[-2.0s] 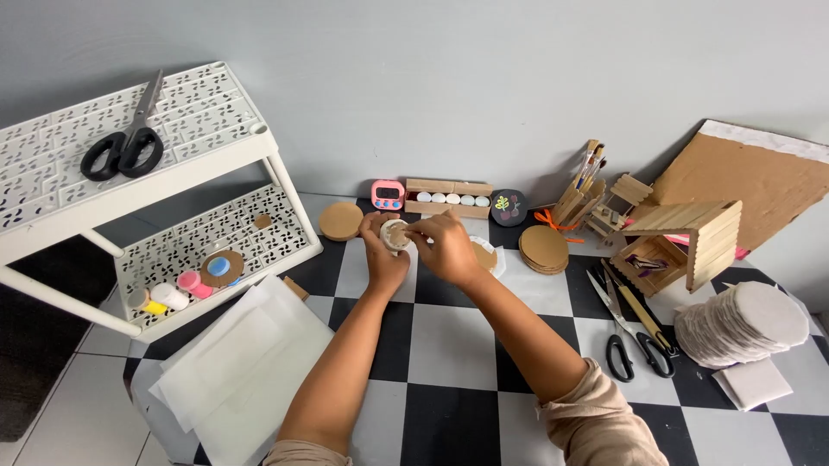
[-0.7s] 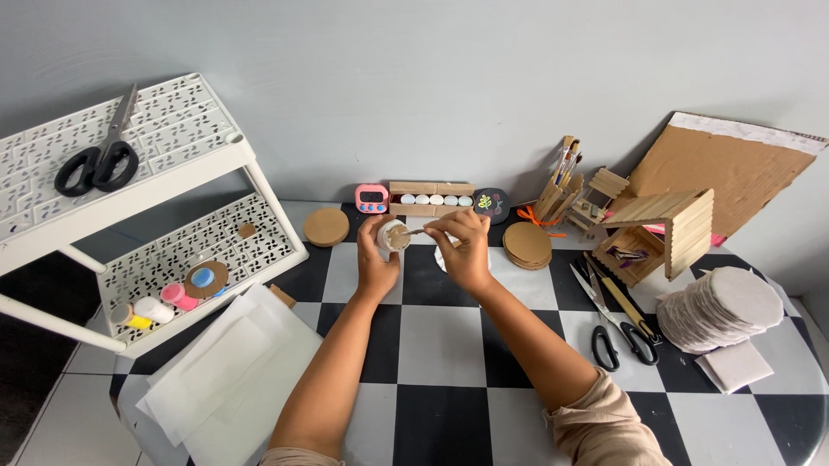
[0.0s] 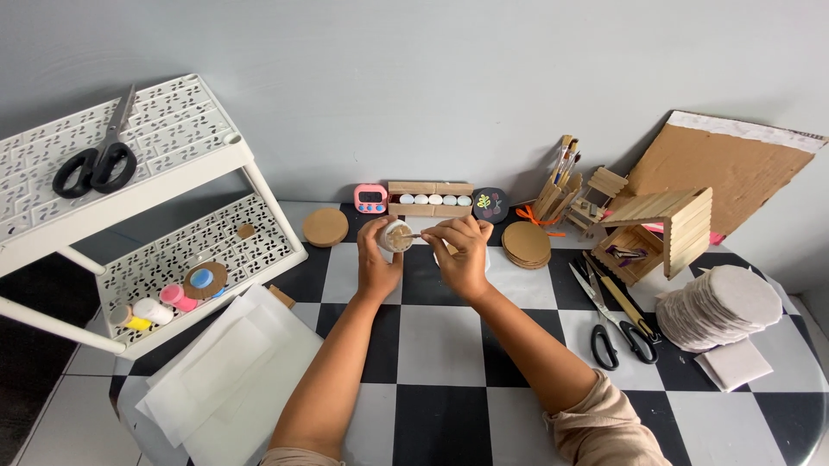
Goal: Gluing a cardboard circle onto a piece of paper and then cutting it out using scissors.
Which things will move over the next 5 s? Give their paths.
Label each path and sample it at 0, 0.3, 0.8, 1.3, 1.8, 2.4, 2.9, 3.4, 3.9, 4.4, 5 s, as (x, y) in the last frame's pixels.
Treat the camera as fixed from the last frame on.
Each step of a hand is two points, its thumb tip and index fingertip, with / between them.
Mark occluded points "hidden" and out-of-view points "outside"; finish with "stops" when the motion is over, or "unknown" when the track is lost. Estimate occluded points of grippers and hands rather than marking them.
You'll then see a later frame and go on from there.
white glue jar: (395, 238) (390, 236) (378, 237) stops
wooden glue spreader stick: (417, 236) (429, 225) (494, 252) (489, 261) (491, 261) (489, 264) (501, 253) (500, 248) (495, 258) (495, 274) (488, 279)
cardboard circle with white paper rim: (438, 258) (438, 258) (438, 258) (470, 249) stops
left hand: (400, 247)/(388, 222) (399, 252)/(378, 220) (418, 268)/(436, 261) (439, 274)/(453, 277) stops
right hand: (422, 233)/(423, 236) (452, 216)/(450, 219) (523, 245)/(514, 242) (513, 253)/(502, 251) (521, 253)/(509, 250) (517, 254)/(508, 254) (527, 249)/(518, 247) (522, 251)/(516, 246) (518, 271)/(516, 267) (516, 286)/(514, 285) (510, 288)/(508, 285)

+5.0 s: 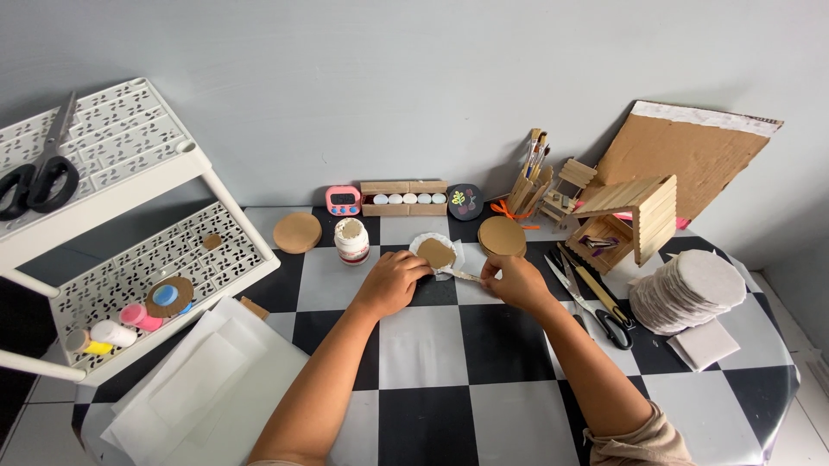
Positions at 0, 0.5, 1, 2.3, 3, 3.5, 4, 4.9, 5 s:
wooden glue spreader stick: (465, 276) (475, 263) (470, 251) (473, 255) (476, 261) (471, 262) (471, 272) (474, 265) (476, 265)
right hand: (486, 283)/(485, 280) (499, 272)/(496, 271) (488, 262)/(488, 259) (486, 266)/(484, 263) (495, 272)/(492, 270) (491, 274)/(489, 274) (496, 280)/(492, 280) (498, 273)/(494, 275) (500, 271)/(496, 274)

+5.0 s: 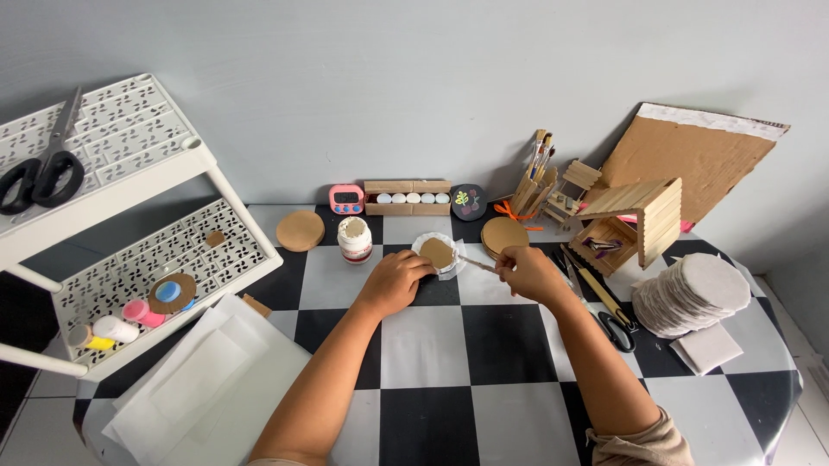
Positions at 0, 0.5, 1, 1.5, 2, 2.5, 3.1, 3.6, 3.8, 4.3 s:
right hand: (503, 272)/(499, 274) (503, 273)/(496, 274) (498, 276)/(492, 276) (499, 267)/(495, 266) (491, 284)/(487, 284) (495, 264)/(492, 261) (493, 279)/(487, 279) (495, 270)/(492, 267) (496, 276)/(491, 276) (495, 278)/(490, 280)

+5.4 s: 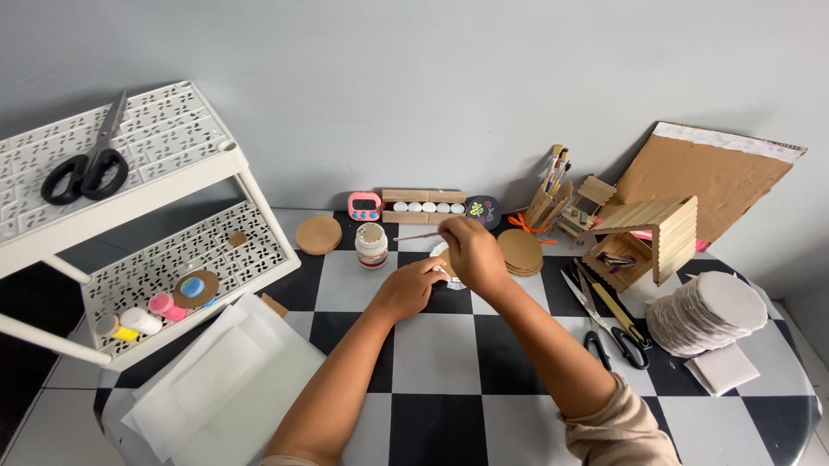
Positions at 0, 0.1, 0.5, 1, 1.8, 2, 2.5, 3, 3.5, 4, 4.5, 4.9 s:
wooden glue spreader stick: (417, 236) (402, 231) (379, 232) stops
left hand: (427, 280)/(443, 283) (426, 280)/(440, 285) (424, 279)/(427, 292) (428, 275)/(447, 274) stops
right hand: (446, 235)/(442, 232) (429, 226)/(423, 226) (401, 235)/(384, 221) (450, 287)/(456, 279) (453, 280)/(456, 278) (459, 278)/(461, 278) (459, 272)/(461, 271) (462, 271)/(461, 270) (464, 282)/(467, 274) (463, 270)/(465, 271) stops

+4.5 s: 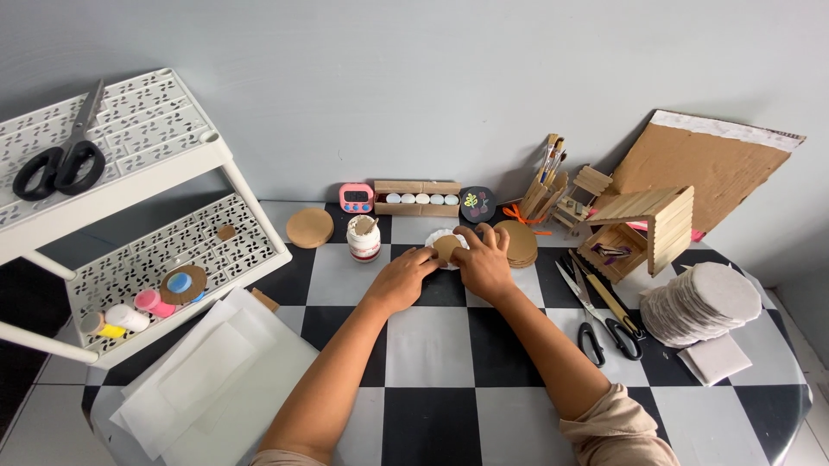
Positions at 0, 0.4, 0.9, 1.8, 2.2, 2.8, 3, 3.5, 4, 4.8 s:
cardboard circle with white paper rim: (447, 249) (447, 249) (452, 253) (453, 254) (453, 254) (455, 255) (454, 254) (455, 254) (458, 255) (458, 261)
right hand: (455, 258)/(459, 260) (456, 262)/(458, 263) (464, 272)/(461, 270) (463, 270)/(455, 271) (459, 271)/(462, 266) (459, 266)/(464, 264) (460, 268)/(464, 265) (458, 267)/(462, 265) (465, 271)/(464, 269) (448, 285)/(455, 272)

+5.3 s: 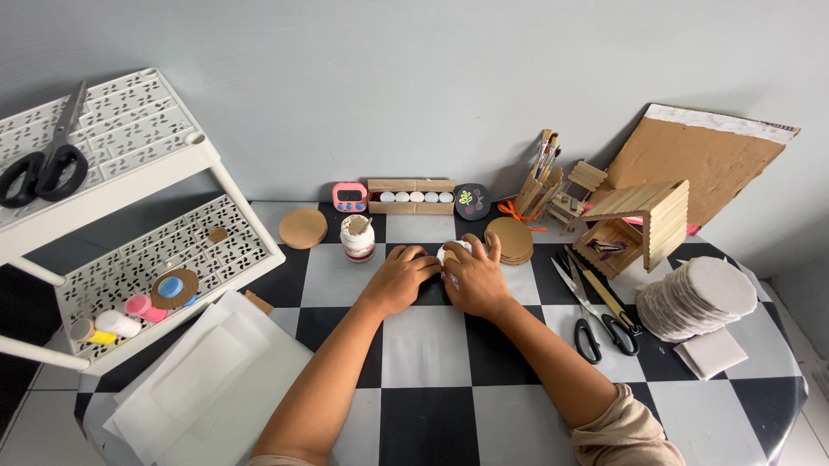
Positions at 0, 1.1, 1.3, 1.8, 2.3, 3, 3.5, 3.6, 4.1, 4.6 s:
right hand: (447, 276)/(448, 271) (456, 264)/(457, 264) (453, 267)/(459, 265) (463, 283)/(464, 269) (461, 273)/(462, 268) (460, 271)/(455, 267) (459, 267)/(463, 264) stops

